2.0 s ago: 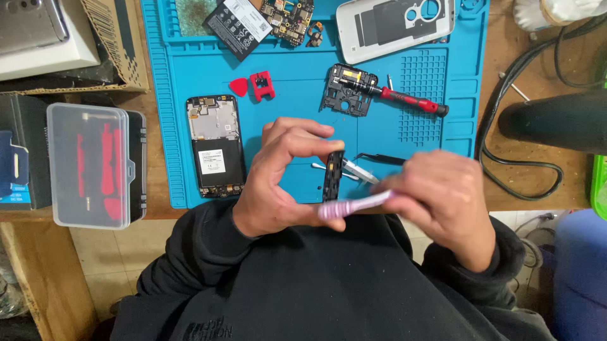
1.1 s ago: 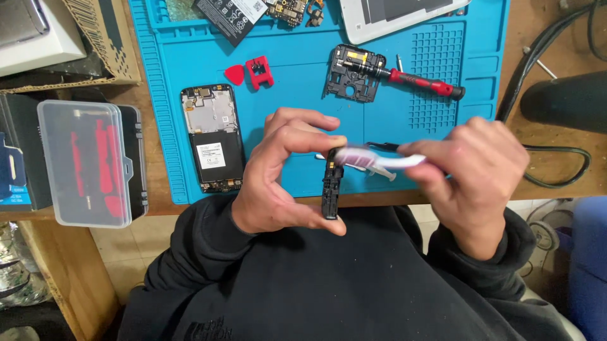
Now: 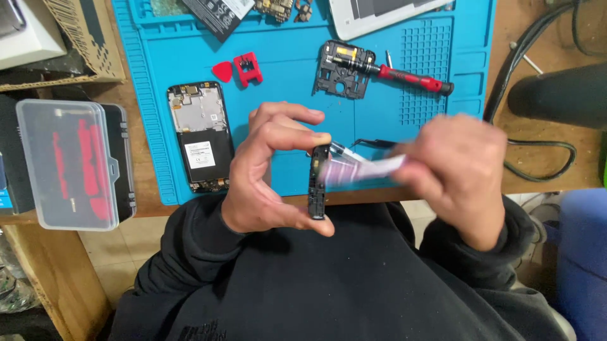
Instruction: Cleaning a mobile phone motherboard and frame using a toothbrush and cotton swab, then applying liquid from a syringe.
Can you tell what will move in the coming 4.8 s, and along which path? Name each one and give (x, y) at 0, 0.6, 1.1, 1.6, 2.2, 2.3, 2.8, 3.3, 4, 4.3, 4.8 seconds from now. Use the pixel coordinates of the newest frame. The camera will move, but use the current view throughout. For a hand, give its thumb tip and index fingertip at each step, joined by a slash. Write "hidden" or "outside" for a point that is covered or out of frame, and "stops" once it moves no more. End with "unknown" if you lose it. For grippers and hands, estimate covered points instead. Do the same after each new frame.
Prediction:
narrow black phone speaker module: (318, 184) (323, 182) (323, 179) (322, 177) (318, 183) (319, 186) (318, 189) (289, 163) (288, 173) (285, 173) (278, 168)
white and purple toothbrush: (394, 165) (382, 195) (374, 196) (377, 190) (375, 188) (398, 147) (390, 164) (399, 144) (405, 128) stops
white cotton swab: (339, 162) (339, 162) (339, 162) (339, 162) (339, 162) (339, 162) (339, 162) (339, 162) (339, 162) (339, 162) (298, 175)
left hand: (331, 236)/(321, 143) (339, 234)/(325, 148) (335, 235)/(324, 147) (336, 232)/(322, 146) (336, 233)/(316, 148) (334, 235)/(320, 147) (331, 234)/(320, 150) (309, 215)/(284, 116) (303, 225)/(284, 126) (302, 230)/(285, 125) (297, 222)/(273, 120)
right hand: (394, 166)/(397, 160) (382, 211)/(386, 191) (377, 205)/(377, 188) (378, 200)/(379, 186) (375, 198)/(370, 183) (397, 154)/(389, 141) (396, 173)/(392, 162) (413, 134)/(393, 171) (330, 165)/(354, 157) (325, 175)/(344, 163) (324, 160)/(343, 163)

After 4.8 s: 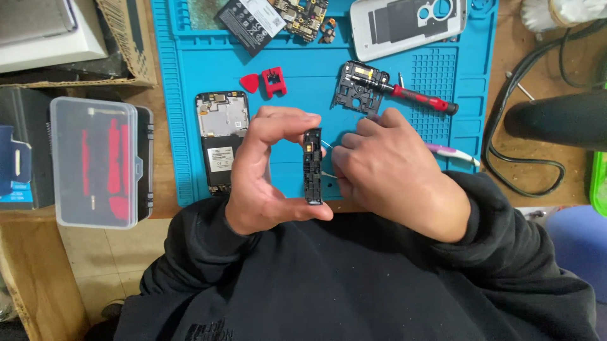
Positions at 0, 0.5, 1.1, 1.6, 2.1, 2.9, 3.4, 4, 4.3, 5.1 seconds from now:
narrow black phone speaker module: (313, 167) (305, 162) (311, 163) (333, 173) (337, 179) (335, 179) stops
white cotton swab: (329, 174) (349, 182) (379, 177) (408, 173) (380, 178) (384, 186) (380, 183) (378, 184) (377, 174) (375, 189)
left hand: (329, 217)/(310, 124) (325, 210)/(297, 121) (331, 213)/(304, 122) (353, 220)/(329, 136) (353, 229)/(335, 142) (350, 229)/(331, 140) (348, 230)/(332, 142) (348, 231)/(332, 144) stops
right hand: (340, 167)/(357, 171) (344, 202)/(353, 199) (387, 152)/(379, 154) (395, 189)/(387, 189) (360, 204)/(365, 195) (370, 212)/(366, 203) (360, 208)/(364, 203) (367, 213)/(363, 204) (365, 205)/(363, 194) (356, 201)/(364, 189)

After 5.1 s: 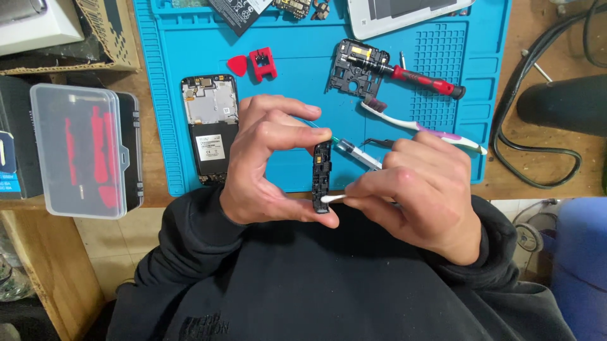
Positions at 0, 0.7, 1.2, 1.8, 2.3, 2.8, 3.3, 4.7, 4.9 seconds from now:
white cotton swab: (343, 197) (342, 195) (343, 193) (348, 184) (340, 181) (343, 180) (353, 181) (338, 175) (344, 173)
left hand: (336, 228)/(322, 137) (335, 228)/(322, 136) (338, 221)/(321, 134) (338, 225)/(320, 135) (339, 221)/(320, 137) (347, 217)/(325, 136) (343, 220)/(324, 134) (343, 225)/(328, 140) (341, 227)/(327, 139)
right hand: (345, 197)/(354, 183) (344, 193)/(356, 178) (348, 197)/(357, 180) (354, 182)/(365, 171) (346, 178)/(353, 171) (345, 178)/(362, 173) (362, 187)/(366, 167) (345, 176)/(353, 164) (357, 168)/(356, 163)

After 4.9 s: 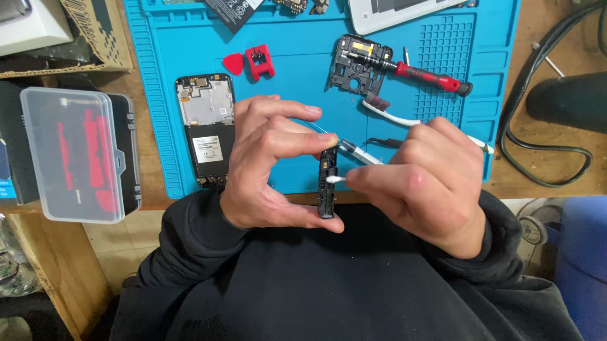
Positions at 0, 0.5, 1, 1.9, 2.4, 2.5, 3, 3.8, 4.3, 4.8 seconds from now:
white cotton swab: (344, 179) (339, 183) (347, 176) (349, 178) (351, 170) (346, 174) (342, 171) (349, 162) (345, 163) (370, 163)
right hand: (358, 174)/(357, 168) (354, 179)/(353, 174) (355, 177)/(366, 163) (357, 171)/(364, 166) (359, 166)/(366, 162) (353, 172)/(358, 166) (365, 178)/(354, 162) (359, 161)/(362, 150) (361, 149)/(363, 152) (379, 161)/(386, 150)

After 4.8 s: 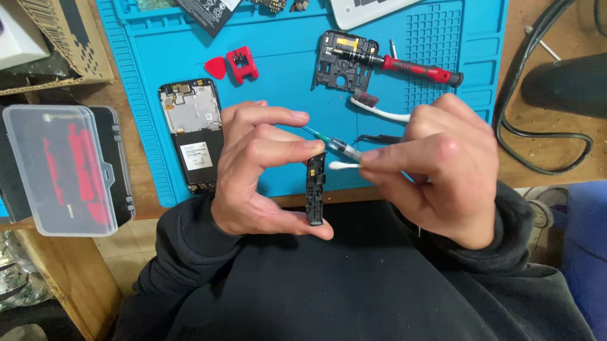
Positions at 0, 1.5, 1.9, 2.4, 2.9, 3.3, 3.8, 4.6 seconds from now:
narrow black phone speaker module: (315, 189) (317, 189) (323, 177) (327, 166) (290, 154) (222, 157) (215, 162) (220, 166)
white cotton swab: (356, 166) (345, 163) (338, 171) (328, 174) (392, 153) (284, 174) (262, 187) (260, 184)
left hand: (335, 238)/(313, 151) (336, 236)/(316, 152) (346, 211)/(319, 142) (348, 197)/(323, 129) (317, 199)/(278, 109) (249, 213)/(203, 106) (239, 223)/(198, 106) (240, 227)/(206, 109)
right hand: (365, 163)/(371, 152) (357, 161)/(360, 148) (349, 159)/(355, 164) (338, 173)/(354, 173) (376, 151)/(394, 149) (295, 171)/(290, 164) (291, 163)/(281, 176) (282, 176)/(283, 183)

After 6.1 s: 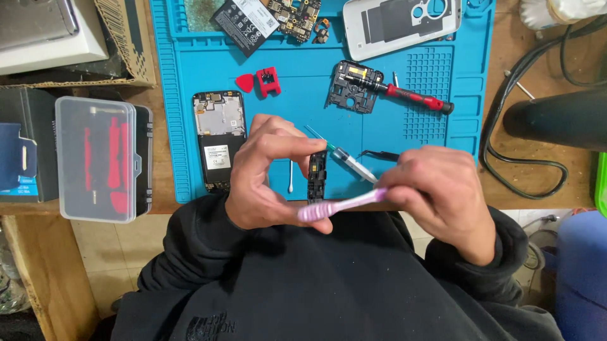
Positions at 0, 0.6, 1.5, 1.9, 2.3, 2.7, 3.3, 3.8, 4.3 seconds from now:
narrow black phone speaker module: (317, 178) (310, 180) (313, 174) (310, 161) (311, 167) (310, 166) (316, 158) (312, 145) (313, 144)
white and purple toothbrush: (379, 195) (397, 165) (393, 147) stops
black curved tweezers: (387, 156) (387, 156) (387, 156) (402, 163) (395, 160) (395, 162) (371, 143) (345, 141) (362, 157)
left hand: (330, 231)/(317, 148) (326, 228)/(309, 144) (316, 222)/(318, 131) (318, 204)/(308, 119) (325, 211)/(310, 125) (342, 190)/(297, 141) (333, 174)/(304, 138) (329, 168)/(301, 119) (331, 167)/(301, 117)
right hand: (387, 188)/(383, 188) (408, 167)/(401, 159) (394, 172)/(409, 162) (400, 159)/(409, 156) (390, 163)/(402, 151) (394, 162)/(401, 154) (380, 144)/(377, 146) (355, 137)/(358, 149) (347, 147)/(352, 147)

